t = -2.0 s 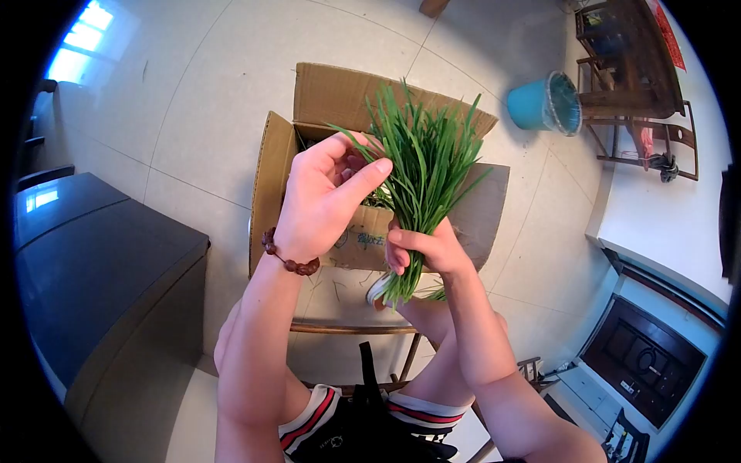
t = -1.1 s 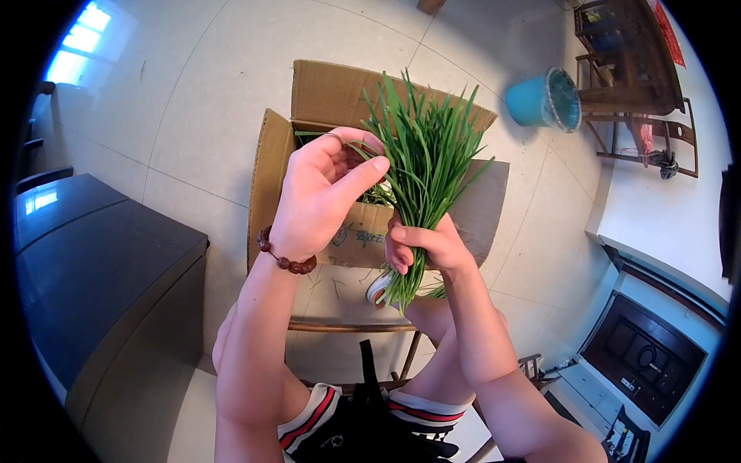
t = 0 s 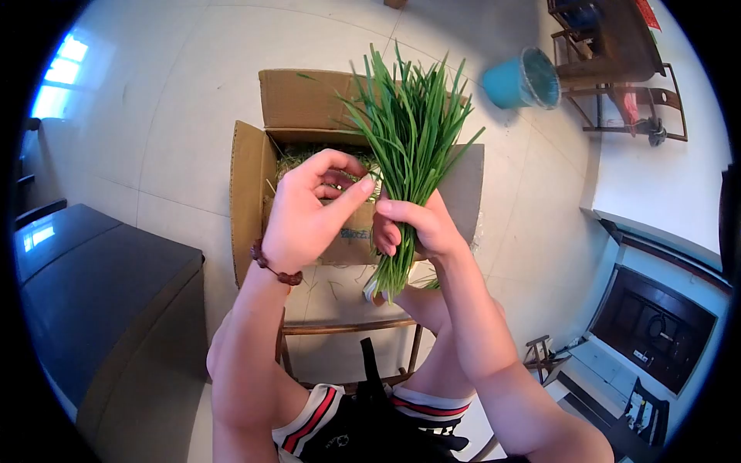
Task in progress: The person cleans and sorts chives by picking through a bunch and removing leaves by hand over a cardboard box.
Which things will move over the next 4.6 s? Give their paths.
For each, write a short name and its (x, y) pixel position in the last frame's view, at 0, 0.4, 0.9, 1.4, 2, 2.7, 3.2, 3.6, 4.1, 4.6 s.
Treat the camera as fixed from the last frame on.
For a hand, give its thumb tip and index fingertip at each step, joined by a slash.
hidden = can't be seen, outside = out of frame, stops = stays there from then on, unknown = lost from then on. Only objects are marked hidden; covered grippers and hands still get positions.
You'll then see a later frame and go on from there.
bunch of green chives: (408, 171) (423, 193) (451, 209) (457, 228) (489, 246) (499, 245) (459, 237) (440, 230) (450, 229) (430, 205)
left hand: (368, 186)/(363, 173) (388, 179)/(383, 192) (369, 174)/(376, 169) (422, 225)/(417, 199) (416, 235)/(421, 216) (401, 210)/(400, 207) (408, 216)/(412, 182) (374, 195)/(382, 186) (346, 179)/(364, 168) (312, 144)/(314, 128)
right hand: (381, 204)/(385, 211) (400, 206)/(405, 234) (431, 218)/(429, 242) (442, 246)/(438, 269) (490, 259)/(483, 284) (499, 258)/(496, 281) (446, 268)/(448, 281) (422, 268)/(427, 283) (429, 263)/(434, 278) (403, 246)/(412, 257)

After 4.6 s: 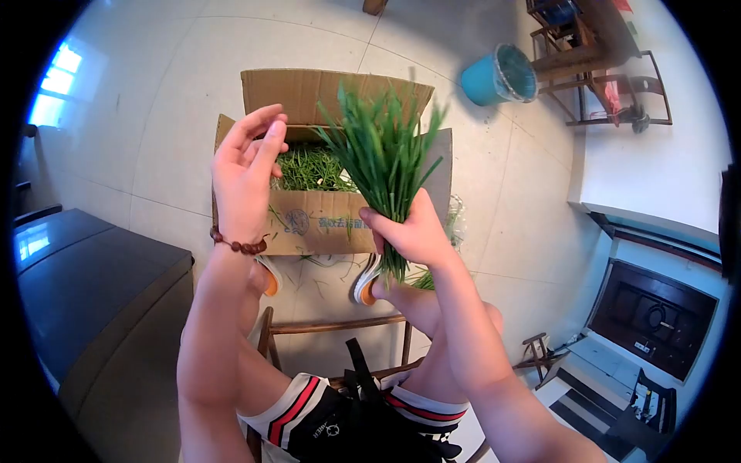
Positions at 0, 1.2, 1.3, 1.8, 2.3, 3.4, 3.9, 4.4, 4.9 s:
bunch of green chives: (389, 176) (368, 182) (367, 182) (366, 184) (364, 186) (387, 187) (377, 190) (371, 193) (368, 193)
left hand: (276, 121)/(280, 110) (306, 150)/(308, 139) (305, 151)/(306, 138) (302, 148)/(306, 134) (295, 144)/(297, 135) (306, 148)/(299, 125) (314, 157)/(309, 140) (299, 148)/(301, 141) (291, 145)/(294, 141)
right hand: (365, 215)/(375, 227) (360, 225)/(367, 221) (359, 225)/(367, 222) (359, 227)/(367, 224) (357, 221)/(371, 229) (360, 231)/(361, 215) (349, 238)/(354, 218) (345, 238)/(353, 226) (346, 236)/(356, 234)

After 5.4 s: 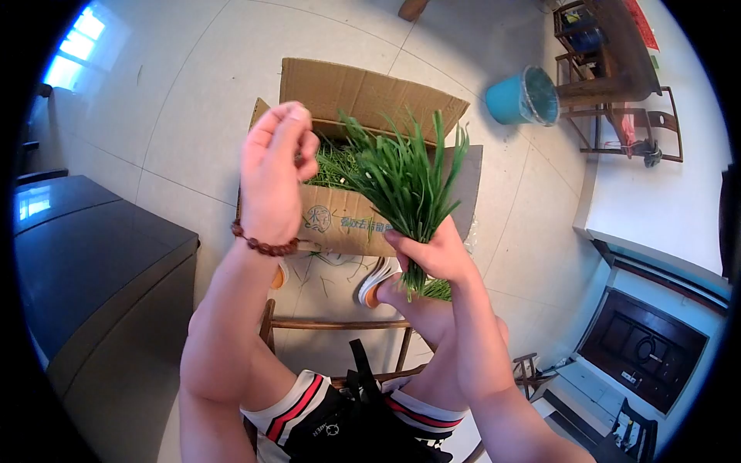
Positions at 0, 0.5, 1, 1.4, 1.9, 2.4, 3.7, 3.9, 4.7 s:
bunch of green chives: (412, 197) (376, 157) (365, 159) (375, 152) (379, 147) (381, 148) (389, 147) (384, 150) (376, 169)
left hand: (309, 110)/(315, 114) (359, 130)/(357, 105) (354, 122)/(358, 105) (353, 120)/(347, 100) (342, 123)/(339, 106) (341, 123)/(339, 102) (343, 128)/(343, 106) (347, 131)/(346, 103) (364, 136)/(350, 105)
right hand: (388, 234)/(397, 239) (391, 194)/(397, 181) (387, 191)/(394, 173) (396, 187)/(404, 171) (392, 179)/(401, 169) (387, 181)/(396, 173) (394, 182)/(397, 168) (387, 184)/(390, 175) (354, 205)/(361, 211)

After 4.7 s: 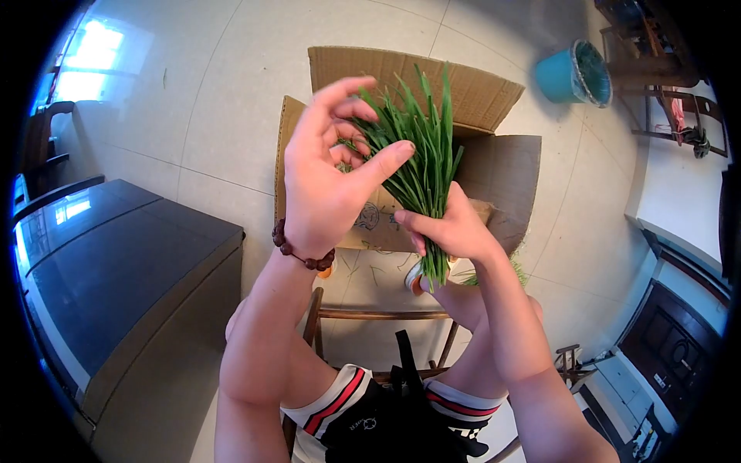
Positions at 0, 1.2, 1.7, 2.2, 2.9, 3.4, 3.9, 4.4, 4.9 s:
bunch of green chives: (423, 174) (413, 184) (416, 185) (414, 179) (415, 180) (412, 185) (407, 187) (436, 148) (437, 144)
left hand: (405, 147)/(385, 108) (384, 137)/(380, 125) (383, 141)/(381, 126) (371, 127)/(371, 120) (381, 140)/(379, 121) (395, 143)/(395, 120) (378, 132)/(380, 126) (344, 132)/(349, 134) (398, 134)/(387, 105)
right hand: (399, 215)/(408, 221) (387, 235)/(392, 228) (390, 231)/(396, 228) (392, 226)/(401, 228) (442, 202)/(450, 184) (437, 209)/(450, 190) (434, 213)/(446, 192) (450, 184)/(463, 163) (458, 178)/(470, 163)

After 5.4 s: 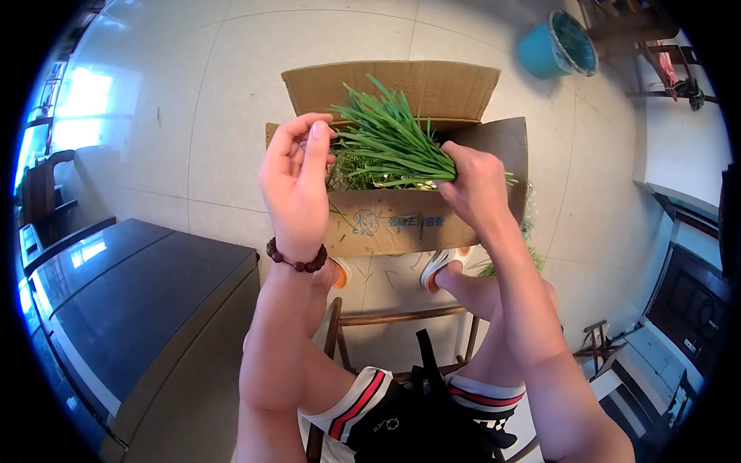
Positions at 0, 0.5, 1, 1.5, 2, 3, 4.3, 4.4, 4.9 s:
bunch of green chives: (408, 148) (402, 155) (406, 155) (404, 161) (426, 131) (409, 170) (431, 155) (430, 154) (417, 169)
left hand: (324, 126)/(329, 121) (322, 131)/(326, 125) (375, 154)/(367, 133) (370, 150)/(366, 142) (348, 144)/(349, 138) (357, 149)/(349, 126) (380, 171)/(373, 158) (386, 161)/(376, 147) (394, 151)/(382, 135)
right hand: (439, 178)/(444, 156) (439, 181)/(444, 162) (440, 179)/(447, 161) (434, 184)/(442, 167) (440, 171)/(444, 156) (394, 206)/(401, 205) (408, 189)/(412, 191) (406, 191)/(411, 191) (387, 209)/(398, 207)

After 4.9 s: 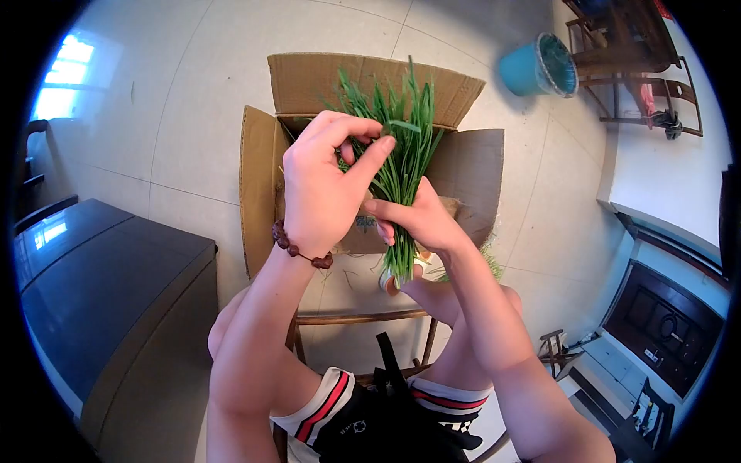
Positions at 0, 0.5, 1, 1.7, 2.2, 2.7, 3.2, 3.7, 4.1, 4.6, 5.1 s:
bunch of green chives: (401, 168) (411, 158) (399, 147) (395, 151) (414, 141) (425, 145) (430, 150) (437, 156) (442, 157) (432, 154) (424, 161)
left hand: (384, 147)/(374, 129) (374, 128)/(347, 111) (391, 141)/(408, 144) (364, 138)/(383, 142) (415, 148)/(400, 128) (420, 160)/(423, 146) (444, 185)/(435, 154) (452, 199)/(436, 153) (454, 209)/(443, 170) (450, 205)/(439, 165) (451, 214)/(436, 158)
right hand: (367, 206)/(378, 205) (382, 190)/(389, 196) (383, 165)/(378, 163) (412, 144)/(387, 150) (434, 134)/(412, 128) (432, 141)/(421, 135) (444, 142)/(445, 122) (464, 133)/(463, 117) (496, 122)/(493, 102) (482, 147)/(497, 114) (448, 163)/(450, 155)

